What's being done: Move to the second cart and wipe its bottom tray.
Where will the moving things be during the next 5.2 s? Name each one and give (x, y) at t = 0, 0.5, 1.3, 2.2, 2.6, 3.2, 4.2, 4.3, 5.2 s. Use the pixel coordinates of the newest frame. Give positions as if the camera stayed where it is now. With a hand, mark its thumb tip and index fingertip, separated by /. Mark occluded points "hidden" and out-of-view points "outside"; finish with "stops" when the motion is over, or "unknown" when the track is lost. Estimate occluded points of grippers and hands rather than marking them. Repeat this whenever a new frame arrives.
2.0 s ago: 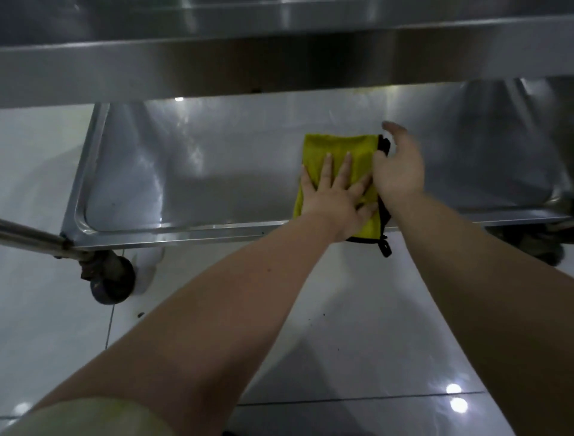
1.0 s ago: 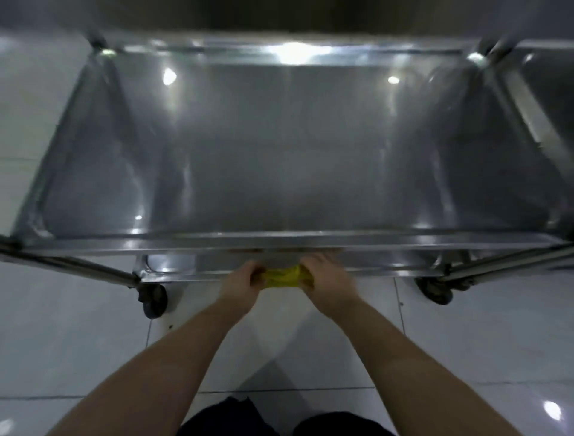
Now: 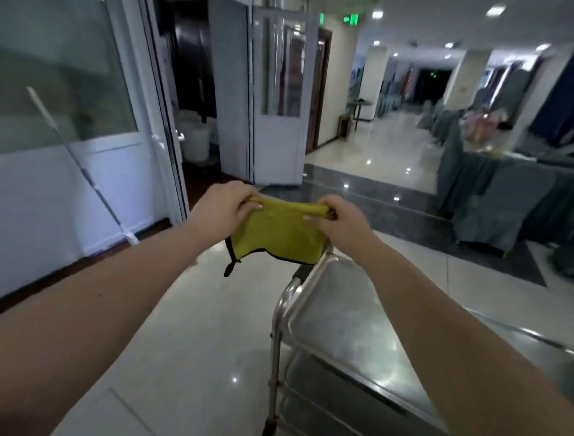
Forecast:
yellow rag with black trim: (278, 230) (218, 100) (257, 88) (346, 109) (400, 137) (470, 197) (455, 284) (440, 282) (386, 348)
left hand: (259, 202)/(258, 200) (203, 49)/(203, 55) (251, 66)/(249, 66) (347, 94)/(348, 96) (403, 123)/(405, 127) (489, 189)/(491, 192) (470, 289)/(469, 293) (455, 289)/(454, 293) (428, 379)/(426, 392)
right hand: (304, 217)/(313, 215) (249, 65)/(254, 67) (274, 70)/(272, 66) (360, 99)/(359, 96) (413, 133)/(416, 129) (473, 196)/(479, 197) (439, 275)/(445, 283) (428, 276)/(433, 282) (405, 359)/(402, 370)

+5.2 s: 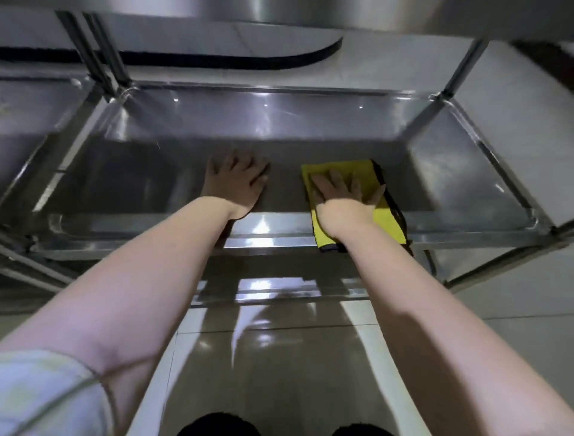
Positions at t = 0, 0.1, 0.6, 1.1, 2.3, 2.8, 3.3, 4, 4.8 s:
yellow rag with black trim: (353, 202) (355, 204) (404, 196) (462, 193) (332, 201) (322, 201) (189, 198) (206, 186) (156, 187)
left hand: (263, 175)/(265, 156) (263, 177)/(265, 157) (265, 175)/(268, 155) (276, 180)/(269, 154) (273, 176)/(271, 156) (148, 173)/(151, 158) (134, 176)/(144, 154) (131, 161)/(133, 139) (200, 189)/(184, 159)
right hand: (313, 189)/(312, 175) (313, 193)/(311, 176) (366, 178)/(372, 164) (424, 175)/(426, 159) (300, 193)/(303, 173) (285, 193)/(289, 172) (147, 194)/(159, 171) (162, 182)/(174, 162) (247, 191)/(243, 174)

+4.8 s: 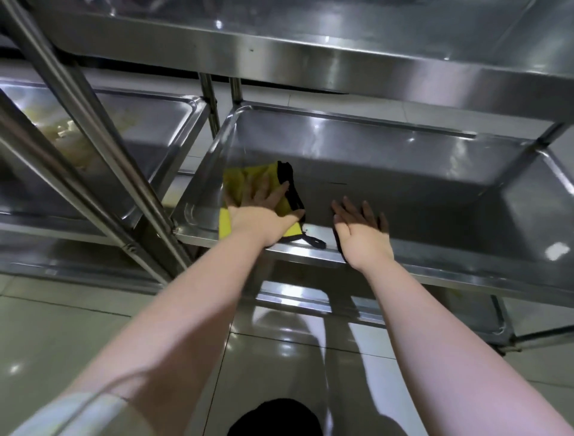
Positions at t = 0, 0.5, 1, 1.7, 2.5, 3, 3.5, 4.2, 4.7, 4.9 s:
yellow rag with black trim: (260, 202) (310, 224) (314, 230) (430, 251) (466, 343) (464, 304) (484, 304) (457, 295) (478, 293) (426, 287)
left hand: (299, 210)/(285, 181) (352, 241)/(349, 209) (310, 224)/(307, 215) (398, 242)/(392, 234) (447, 343)/(438, 348) (410, 289)/(409, 271) (401, 282)/(405, 266) (392, 277)/(396, 262) (391, 281)/(388, 261) (380, 275)/(378, 255)
right hand: (339, 217)/(334, 200) (360, 207)/(354, 192) (313, 181)/(311, 172) (461, 249)/(472, 228) (489, 323)/(489, 314) (443, 303)/(447, 289) (461, 294)/(472, 281) (434, 286)/(442, 272) (457, 284)/(466, 272) (406, 282)/(410, 266)

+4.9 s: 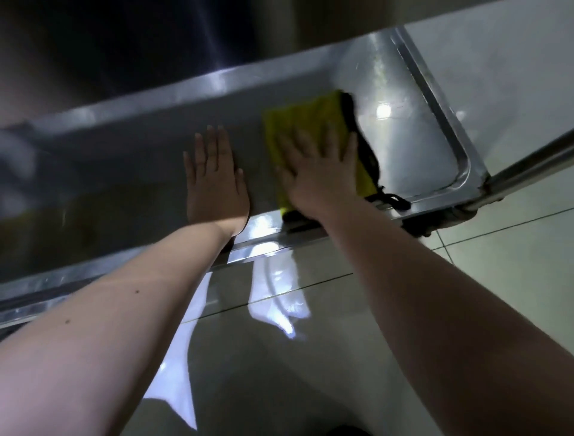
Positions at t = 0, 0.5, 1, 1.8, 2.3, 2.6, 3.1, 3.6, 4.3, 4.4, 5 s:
yellow rag with black trim: (320, 155) (372, 153) (406, 140) (331, 159) (389, 155) (262, 184) (213, 193) (86, 220) (41, 232) (41, 231) (34, 228)
left hand: (236, 169)/(219, 133) (232, 172)/(229, 139) (182, 179)/(180, 149) (182, 179)/(176, 146) (178, 178)/(175, 146) (170, 176)/(165, 146) (253, 189)/(238, 153) (134, 209)/(122, 177) (87, 219)/(76, 186) (87, 218)/(78, 186) (77, 222)/(72, 189)
right hand: (281, 162)/(282, 129) (330, 154)/(341, 123) (368, 143)/(379, 113) (291, 160)/(302, 127) (353, 164)/(363, 131) (222, 192)/(228, 159) (247, 179)/(251, 150) (213, 206)/(209, 171) (190, 208)/(189, 174) (168, 212)/(166, 176) (174, 207)/(167, 175)

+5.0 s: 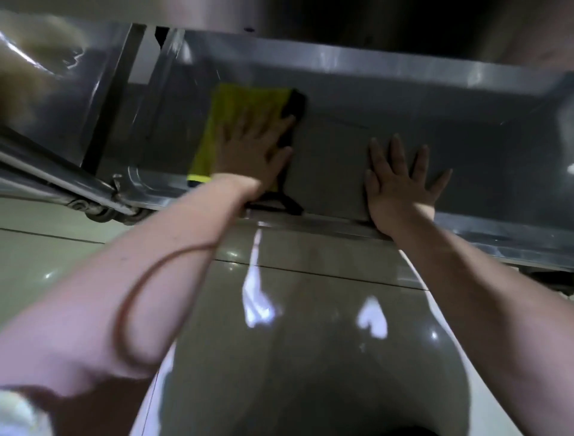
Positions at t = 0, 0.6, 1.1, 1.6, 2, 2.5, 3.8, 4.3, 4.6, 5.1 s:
yellow rag with black trim: (247, 139) (324, 160) (166, 154) (168, 161) (196, 117) (219, 178) (323, 149) (457, 175) (473, 176) (471, 176)
left hand: (286, 149)/(286, 119) (363, 184)/(371, 152) (212, 162)/(211, 128) (215, 173)/(211, 138) (245, 121)/(240, 94) (257, 192)/(259, 169) (361, 142)/(343, 111) (499, 175)/(495, 136) (515, 174)/(504, 137) (436, 165)/(428, 131)
right hand: (370, 171)/(374, 139) (372, 175)/(379, 145) (359, 175)/(366, 142) (275, 195)/(262, 164) (275, 191)/(262, 162) (287, 187)/(280, 153) (494, 202)/(510, 166) (561, 217)/(572, 186) outside (449, 173)/(445, 158)

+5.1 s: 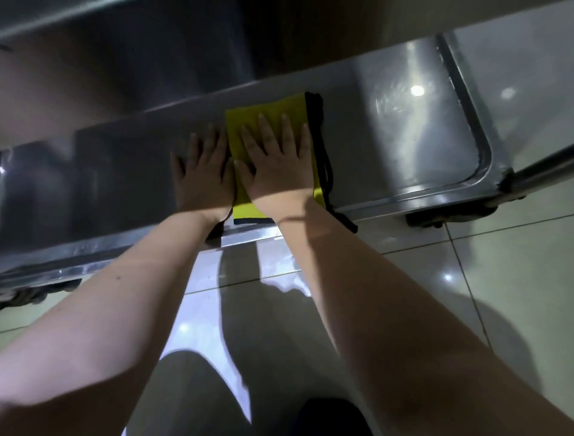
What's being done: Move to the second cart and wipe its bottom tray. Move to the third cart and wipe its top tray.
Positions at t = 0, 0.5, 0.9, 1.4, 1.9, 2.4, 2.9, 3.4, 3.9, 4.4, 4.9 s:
yellow rag with black trim: (276, 157) (351, 143) (434, 129) (306, 189) (208, 243) outside hidden hidden hidden hidden hidden
left hand: (231, 162)/(223, 130) (237, 160)/(230, 129) (238, 159)/(232, 127) (235, 168)/(233, 145) (218, 258)/(205, 213) outside unknown
right hand: (243, 166)/(252, 148) (309, 141)/(322, 107) (394, 127)/(411, 93) (285, 162)/(295, 130) (198, 236)/(189, 214) unknown

